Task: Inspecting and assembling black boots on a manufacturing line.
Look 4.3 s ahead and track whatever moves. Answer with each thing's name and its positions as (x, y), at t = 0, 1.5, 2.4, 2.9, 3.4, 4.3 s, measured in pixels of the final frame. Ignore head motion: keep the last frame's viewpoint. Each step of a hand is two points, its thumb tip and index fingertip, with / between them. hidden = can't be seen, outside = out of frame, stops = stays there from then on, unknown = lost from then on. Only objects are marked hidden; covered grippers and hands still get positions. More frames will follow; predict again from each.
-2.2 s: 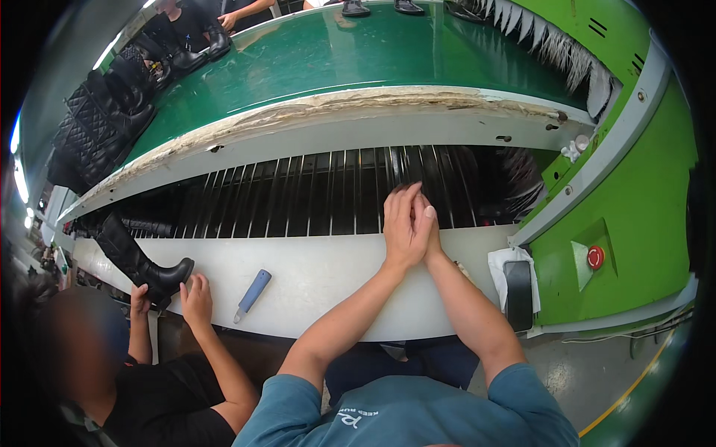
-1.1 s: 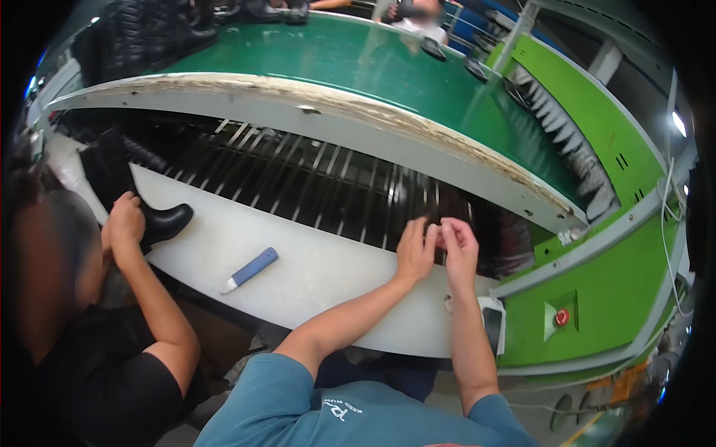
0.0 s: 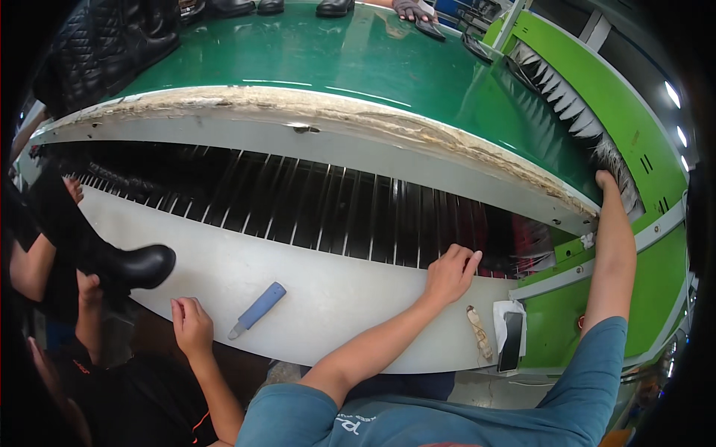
black rubber boot sole: hidden (435, 96) (474, 108) stops
tall black leather boot: hidden hidden (492, 229) (499, 233) (446, 280) (166, 308)
left hand: (476, 256)/(470, 258) (470, 255)/(463, 261) (469, 256)/(459, 261) (482, 299)/(472, 295) (476, 323)/(475, 310) (477, 314)/(471, 305)
right hand: (594, 164)/(598, 169) (483, 51)/(488, 67) (467, 236)/(498, 221) (480, 207)/(482, 202) (434, 233)/(425, 246) (541, 128)/(523, 129)

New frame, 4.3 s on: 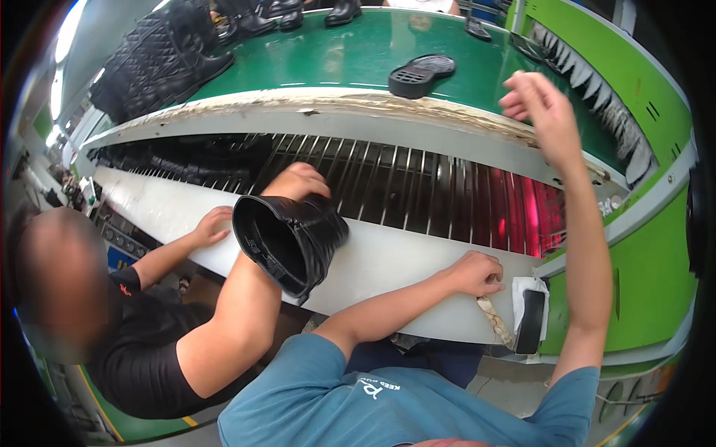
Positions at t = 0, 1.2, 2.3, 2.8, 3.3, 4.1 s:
left hand: (498, 288)/(494, 280) (497, 285)/(492, 280) (495, 283)/(493, 278) (495, 282)/(493, 277) (511, 276)/(511, 275) (550, 290)/(567, 283)
right hand: (515, 82)/(505, 88) (518, 88)/(526, 88) (517, 87)/(526, 92) stops

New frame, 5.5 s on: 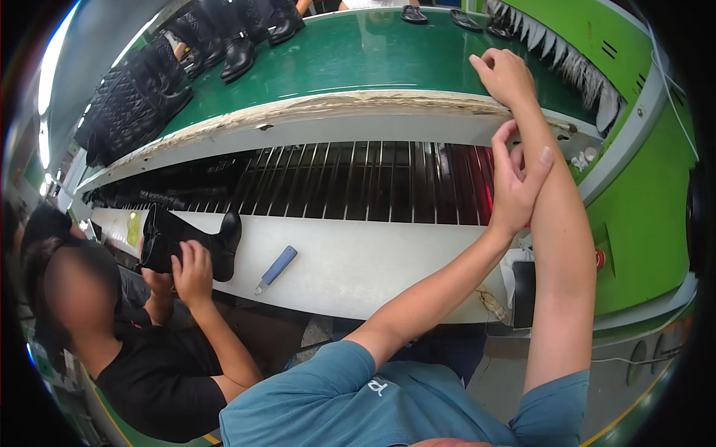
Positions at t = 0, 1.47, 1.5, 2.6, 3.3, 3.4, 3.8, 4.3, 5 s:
black rubber boot sole: (500, 31) (500, 31) (500, 31) (500, 31) (500, 31) (500, 31) (394, 17) (351, 28) (391, 239)
left hand: (545, 153)/(524, 125) (546, 314)/(556, 292) (551, 304)/(559, 277) (548, 361)/(551, 341) (477, 225)/(472, 222) (479, 226)/(474, 223) (478, 231)/(475, 228) (463, 199)/(444, 177) (406, 206)/(420, 207)
right hand: (472, 57)/(485, 64) (471, 59)/(484, 65) (471, 59)/(483, 65) (476, 59)/(489, 64) (463, 41)/(466, 36) (452, 30)/(458, 25) (424, 22)/(419, 14) (389, 30)/(392, 23) (396, 232)/(394, 226)

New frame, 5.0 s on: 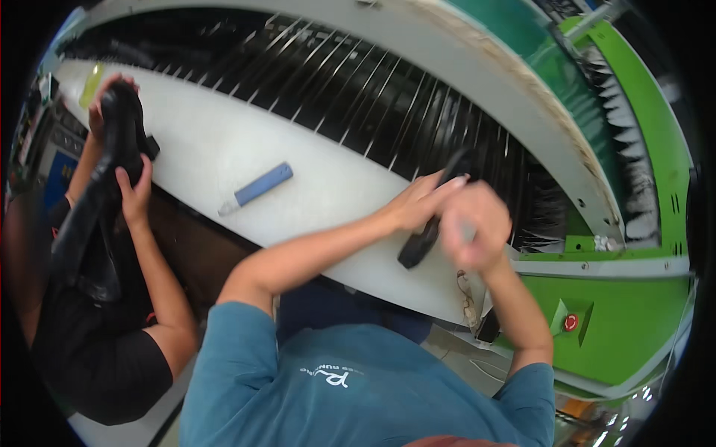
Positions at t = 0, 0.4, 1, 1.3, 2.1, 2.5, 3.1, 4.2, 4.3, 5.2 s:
black rubber boot sole: (434, 218) (458, 239) (451, 237) (428, 220) (402, 240) (402, 240) (402, 240) (402, 240) (402, 240) (364, 215)
tall black leather boot: hidden (479, 75) (473, 66) (474, 111) (518, 221) (460, 210) (389, 265) (449, 363) (447, 363) (467, 344)
left hand: (452, 184)/(456, 188) (459, 182)/(451, 195) (459, 184)/(453, 190) (442, 188)/(440, 156) (485, 222)/(484, 164) (459, 220)/(451, 206) (405, 288)/(402, 253) (501, 312)/(519, 287) (499, 310)/(516, 289) (374, 158)/(369, 146)
right hand: (447, 215)/(451, 210) (474, 95)/(488, 71) (463, 75)/(467, 64) (474, 115)/(487, 103) (536, 265)/(542, 235) (548, 268)/(523, 238) (488, 251)/(461, 222) (476, 314)/(435, 272) (475, 309)/(433, 273) (484, 277)/(433, 282)

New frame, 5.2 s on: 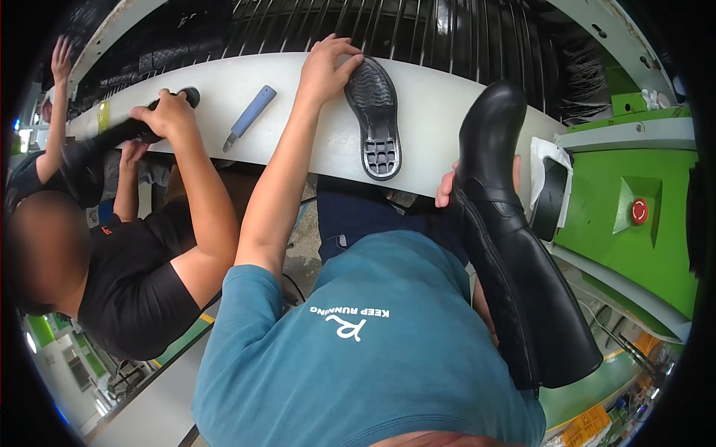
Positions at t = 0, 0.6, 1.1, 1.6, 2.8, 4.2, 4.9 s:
black rubber boot sole: (374, 115) (399, 134) (400, 98) (398, 104) (381, 104) stops
tall black leather boot: (512, 240) (521, 239) (511, 240) (504, 240) (556, 168) (571, 158) (569, 146)
left hand: (359, 55)/(353, 48) (419, 188)/(423, 170) (369, 12)/(377, 12) (345, 13)/(381, 22) (532, 198)/(567, 60) (599, 143)/(601, 133) (601, 131)/(605, 119)
right hand: (522, 153)/(454, 163) (529, 158)/(464, 161) (529, 160)/(458, 162) (522, 157)/(454, 153) (504, 139)/(457, 138) (580, 150)/(572, 143) (520, 165)/(504, 166)

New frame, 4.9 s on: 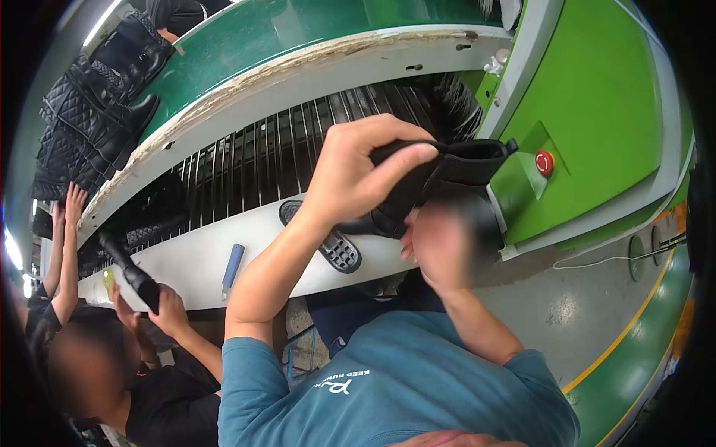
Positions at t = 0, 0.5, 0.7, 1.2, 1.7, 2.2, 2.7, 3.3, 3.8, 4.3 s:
black rubber boot sole: (326, 239) (326, 239) (326, 239) (326, 239) (326, 239) (326, 239) (326, 239) (326, 239) (323, 232) (322, 219)
tall black leather boot: (431, 179) (429, 189) (417, 203) (415, 239) (457, 316) (436, 270) (420, 275) (435, 267) (441, 279) (433, 282)
left hand: (426, 155)/(426, 143) (410, 205)/(373, 126) (374, 200)/(361, 152) (328, 191)/(331, 168) (448, 213)/(443, 191) (407, 192)/(378, 150) (393, 193)/(389, 172) (375, 186)/(377, 166) (302, 216)/(281, 202) (307, 185)/(308, 171)
right hand: (416, 216)/(409, 224) (504, 229)/(504, 187) (448, 234)/(464, 200) (439, 310)/(450, 302) (431, 196)/(410, 192) (410, 216)/(391, 211) (416, 228)/(389, 226) (417, 213)/(388, 232) (420, 225)/(383, 245) (416, 227)/(377, 246)

